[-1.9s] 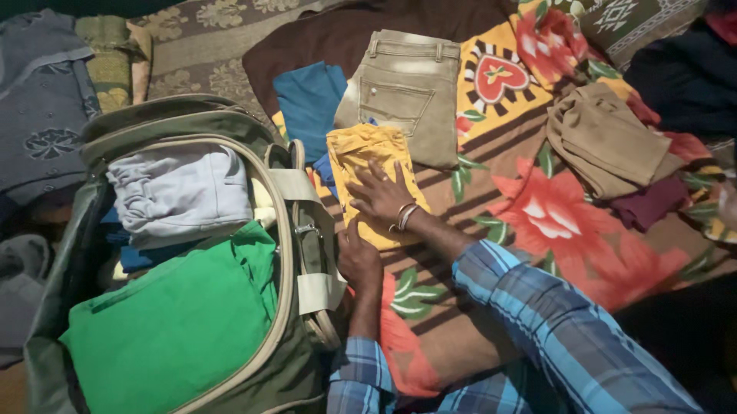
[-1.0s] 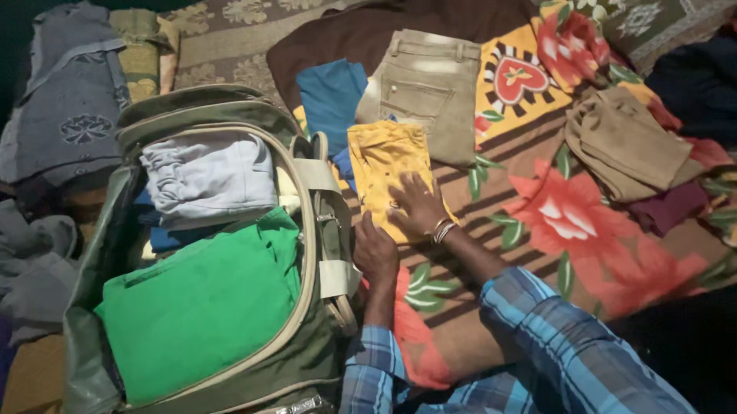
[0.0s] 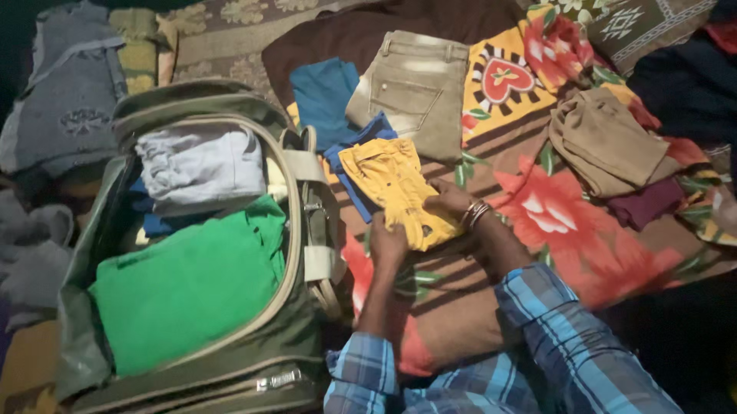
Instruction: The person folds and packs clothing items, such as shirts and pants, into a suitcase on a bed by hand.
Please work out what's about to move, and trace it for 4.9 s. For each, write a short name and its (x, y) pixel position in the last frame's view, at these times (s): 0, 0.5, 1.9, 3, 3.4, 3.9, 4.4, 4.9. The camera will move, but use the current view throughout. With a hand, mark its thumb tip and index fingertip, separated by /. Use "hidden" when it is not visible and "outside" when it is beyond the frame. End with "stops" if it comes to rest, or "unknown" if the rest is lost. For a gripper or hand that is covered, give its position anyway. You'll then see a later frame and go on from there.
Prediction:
yellow printed garment: (397, 192) (304, 163) (226, 223) (214, 211) (217, 212) (224, 214) (215, 205) (218, 205)
left hand: (397, 224)/(390, 216) (382, 259)/(348, 232) (205, 211)/(186, 205) (251, 223)/(232, 171) (252, 229)/(236, 171) (247, 233)/(232, 179) (236, 184)/(233, 137) (252, 188)/(234, 144)
right hand: (425, 205)/(416, 191) (388, 174)/(359, 137) (293, 201)/(316, 138) (255, 190)/(252, 145) (218, 212)/(214, 150) (225, 223)/(207, 157) (235, 279)/(225, 220) (394, 167)/(409, 147)

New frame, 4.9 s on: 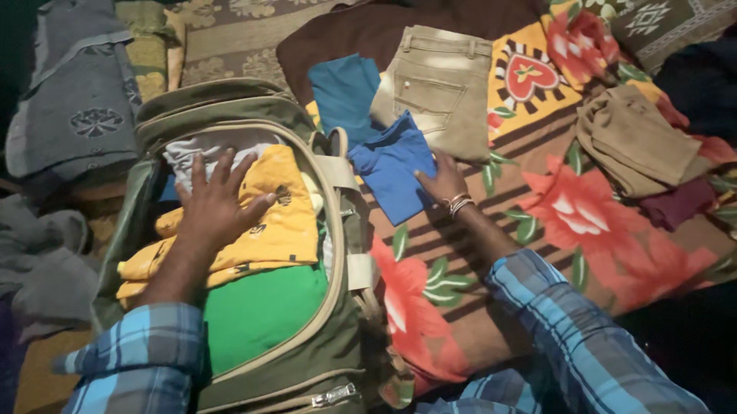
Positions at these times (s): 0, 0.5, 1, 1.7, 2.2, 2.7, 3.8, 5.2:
plain tan pants: (636, 140) (636, 140) (643, 131) (511, 71) (493, 133) (534, 116) (439, 177) (437, 173)
maroon shirt: (677, 204) (677, 204) (677, 204) (485, 168) (451, 208) (451, 258) (536, 230) (536, 230)
left hand: (272, 203)/(252, 158) (268, 205)/(247, 160) (266, 208)/(247, 160) (271, 206)/(244, 162) (429, 296)/(418, 225) (463, 318)/(438, 259) (402, 217)/(384, 209) (399, 210)/(381, 194)
right hand: (411, 175)/(425, 154) (471, 170)/(481, 163) (609, 154)/(620, 133) (550, 119)/(548, 93) (503, 143)/(497, 141) (535, 142)/(534, 129) (447, 217)/(425, 196) (457, 152)/(458, 146)

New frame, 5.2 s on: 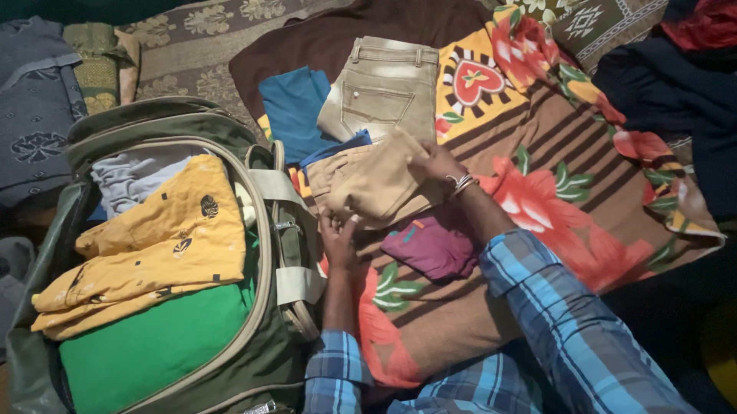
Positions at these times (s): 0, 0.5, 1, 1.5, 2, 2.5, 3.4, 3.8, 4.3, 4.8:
plain tan pants: (374, 182) (369, 175) (370, 185) (381, 186) (379, 186) (371, 189) (371, 187) (370, 184) (373, 168) (345, 176)
left hand: (354, 218)/(336, 204) (362, 209)/(344, 200) (345, 215)/(318, 204) (356, 226)/(325, 202) (354, 193)/(350, 172) (329, 192)/(302, 183) (331, 207)/(322, 203) (330, 200)/(308, 189) (356, 224)/(326, 185) (355, 198)/(346, 184)
right hand: (406, 159)/(409, 153) (350, 117)/(339, 93) (347, 155)/(345, 151) (453, 168)/(443, 137) (420, 163)/(403, 135) (419, 177)/(415, 157) (422, 179)/(427, 172) (418, 175)/(418, 175) (404, 132)/(400, 131) (375, 130)/(363, 109)

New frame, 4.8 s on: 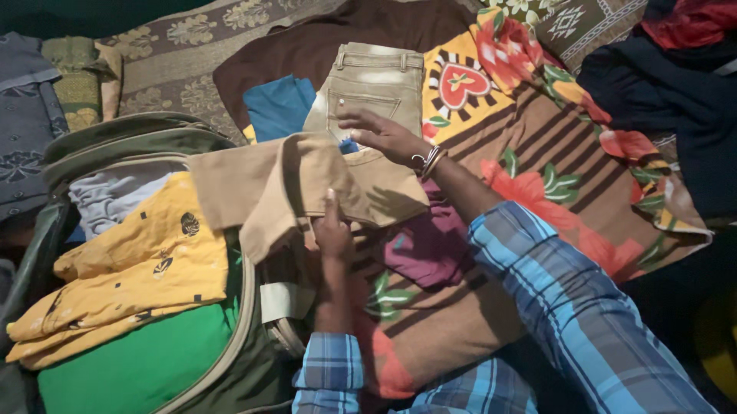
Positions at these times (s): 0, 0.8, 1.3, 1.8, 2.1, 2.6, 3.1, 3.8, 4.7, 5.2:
plain tan pants: (328, 184) (361, 181) (396, 175) (401, 161) (404, 161) (407, 169) (341, 194) (355, 190) (354, 236) (380, 215)
left hand: (340, 205)/(332, 191) (358, 184)/(355, 174) (467, 199)/(459, 186) (416, 191)/(415, 170) (414, 187)/(408, 168) (436, 208)/(427, 179) (311, 224)/(317, 210) (315, 223)/(301, 218) (325, 221)/(318, 220) (304, 237)/(321, 217)
right hand: (356, 138)/(343, 117) (385, 134)/(372, 112) (458, 80)/(457, 74) (486, 64)/(483, 54) (501, 59)/(501, 50) (484, 70)/(482, 60) (300, 149)/(294, 128) (400, 173)/(408, 168) (377, 284)/(355, 280) (435, 205)/(434, 190)

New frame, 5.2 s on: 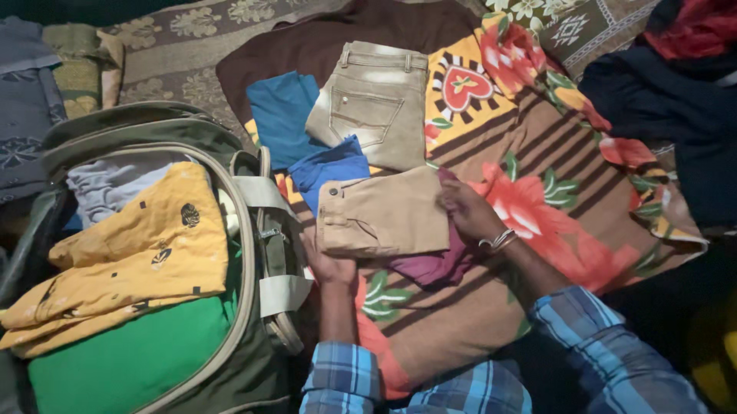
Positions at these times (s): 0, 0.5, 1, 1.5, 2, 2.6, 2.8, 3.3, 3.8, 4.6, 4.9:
plain tan pants: (383, 214) (382, 217) (384, 226) (384, 227) (379, 225) (377, 231) (375, 233) (377, 231) (389, 225) stops
left hand: (306, 234)/(323, 214) (344, 229)/(337, 222) (344, 260)/(323, 249) (376, 244)/(355, 214) (380, 237)/(320, 216) (341, 240)/(320, 241) (347, 247)/(326, 246) (349, 264)/(341, 255) (352, 265)/(341, 256) (351, 270)/(349, 252) (355, 259)/(335, 244)
right hand: (439, 205)/(438, 190) (423, 204)/(429, 180) (422, 188)/(423, 177) (370, 249)/(370, 210) (386, 210)/(410, 162) (383, 225)/(394, 188) (383, 227)/(393, 191) (382, 225)/(391, 189) (347, 237)/(339, 229) (351, 232)/(352, 226) (348, 231)/(342, 235)

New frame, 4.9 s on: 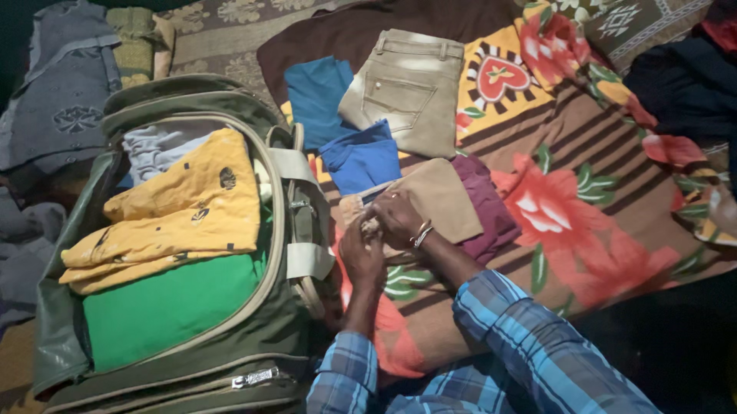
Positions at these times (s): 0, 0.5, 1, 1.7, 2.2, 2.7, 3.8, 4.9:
plain tan pants: (415, 207) (411, 208) (409, 209) (411, 207) (406, 207) (418, 205) (231, 147) (226, 219)
left hand: (379, 232)/(360, 216) (384, 213)/(355, 195) (375, 202)/(354, 194) (397, 218)/(384, 193) (396, 218)/(376, 191) (395, 215)/(369, 194) (241, 317)/(216, 266) (257, 236)/(240, 183)
right hand: (374, 207)/(368, 211) (400, 211)/(408, 175) (399, 210)/(408, 174) (386, 217)/(383, 188) (435, 193)/(453, 163) (453, 191)/(444, 169) (234, 28)/outside (284, 257)/(281, 228)

